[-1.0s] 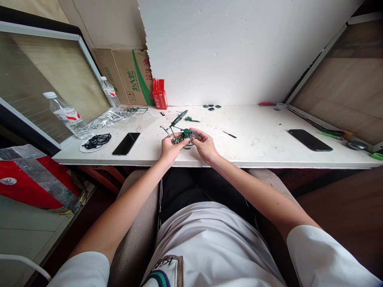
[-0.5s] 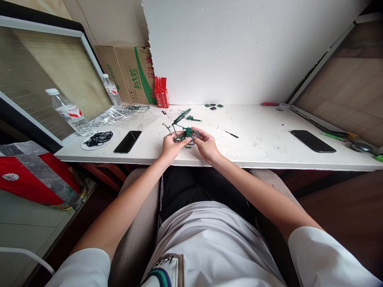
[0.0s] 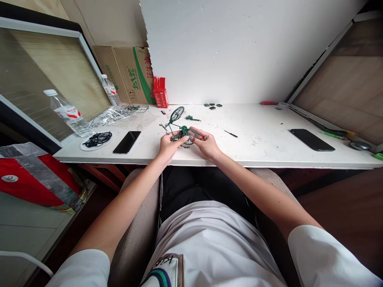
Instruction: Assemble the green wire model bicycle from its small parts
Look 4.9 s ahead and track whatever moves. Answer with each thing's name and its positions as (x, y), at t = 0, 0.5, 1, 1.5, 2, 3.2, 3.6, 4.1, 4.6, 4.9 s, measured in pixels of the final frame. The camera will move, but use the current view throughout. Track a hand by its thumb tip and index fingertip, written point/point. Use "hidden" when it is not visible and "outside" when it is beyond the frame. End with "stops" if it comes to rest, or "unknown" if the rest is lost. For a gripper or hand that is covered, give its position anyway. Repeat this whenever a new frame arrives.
left hand: (191, 136)/(184, 133) (189, 136)/(177, 132) (189, 135)/(180, 130) (188, 136)/(180, 130) (187, 139)/(181, 131) (187, 141)/(183, 129) (187, 140)/(183, 129) (187, 140)/(181, 130) (186, 141)/(181, 134) (181, 139)/(179, 133)
right hand: (189, 139)/(189, 128) (187, 139)/(186, 127) (189, 138)/(187, 126) (187, 138)/(191, 128) (186, 141)/(191, 132) (188, 138)/(186, 130) (189, 138)/(184, 132) (189, 139)/(185, 132) (188, 141)/(188, 135) (202, 128)/(200, 128)

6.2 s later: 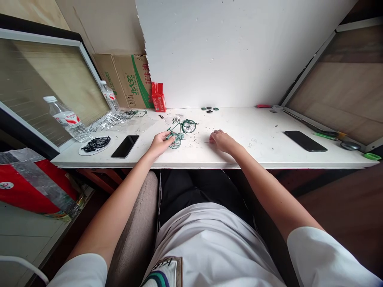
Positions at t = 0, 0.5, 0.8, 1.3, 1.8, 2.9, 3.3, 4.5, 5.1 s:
green model bicycle: (180, 132) (187, 134) (187, 135) stops
left hand: (179, 137)/(175, 134) (183, 139)/(181, 135) (184, 141)/(181, 136) (187, 144)/(186, 140) (186, 143)/(187, 143) stops
right hand: (213, 140)/(211, 143) (214, 141)/(213, 143) (208, 136)/(210, 136) (194, 140)/(192, 138) (188, 147)/(186, 145) (186, 148)/(187, 147) (186, 150)/(190, 144) stops

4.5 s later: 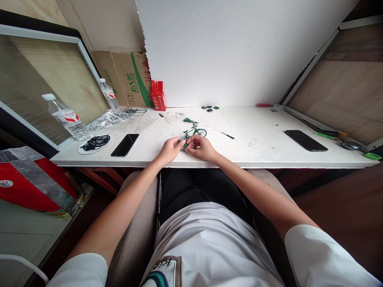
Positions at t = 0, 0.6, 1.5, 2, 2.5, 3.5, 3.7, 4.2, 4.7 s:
green model bicycle: (191, 136) (190, 136) (181, 129) (177, 129) (177, 129) (180, 129) (181, 130) (184, 131) (187, 133)
left hand: (187, 141)/(187, 144) (188, 141)/(186, 142) (176, 131)/(176, 132) (172, 130)/(172, 133) (172, 132)/(173, 133) (175, 133)/(176, 135) (179, 134)/(178, 136) (183, 137)/(184, 137) (185, 139)/(185, 139)
right hand: (185, 149)/(188, 144) (185, 150)/(187, 144) (205, 122)/(207, 124) (201, 136)/(198, 135) (200, 131)/(198, 132) (196, 134)/(199, 135) (194, 137)/(199, 129) (189, 143)/(193, 131) (189, 146)/(189, 137)

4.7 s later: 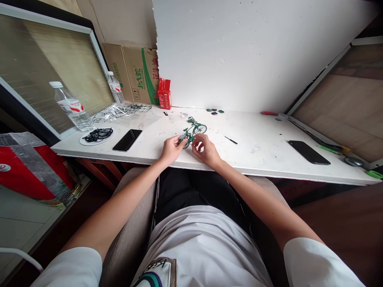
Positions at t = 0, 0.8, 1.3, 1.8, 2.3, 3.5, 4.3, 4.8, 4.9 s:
right hand: (192, 147)/(193, 138) (194, 146)/(190, 146) (193, 145)/(189, 142) (191, 147)/(189, 144) (191, 145)/(192, 147) stops

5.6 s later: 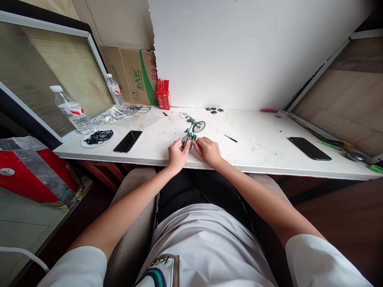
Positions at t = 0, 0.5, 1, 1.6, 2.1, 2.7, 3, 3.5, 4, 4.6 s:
left hand: (191, 140)/(191, 141) (190, 139)/(190, 140) (190, 139)/(190, 142) (190, 139)/(189, 141) (192, 144)/(192, 145) (190, 141)/(190, 141) (190, 142)/(191, 141) (189, 142)/(191, 133) (192, 143)/(189, 135) (191, 144)/(188, 136)

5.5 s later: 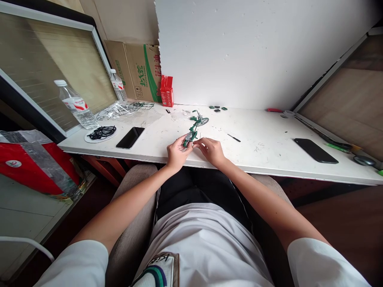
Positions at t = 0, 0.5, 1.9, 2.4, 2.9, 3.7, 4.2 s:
green model bicycle: (193, 131) (195, 132) (193, 132) (193, 132) (193, 131) (176, 146) (170, 145)
left hand: (193, 143)/(189, 134) (194, 145)/(191, 135) (194, 142)/(189, 137) (193, 142)/(186, 137) (192, 142)/(188, 138) (173, 157)/(167, 156) (168, 155)/(163, 155)
right hand: (195, 144)/(195, 146) (196, 144)/(195, 146) (214, 141)/(207, 154) unknown

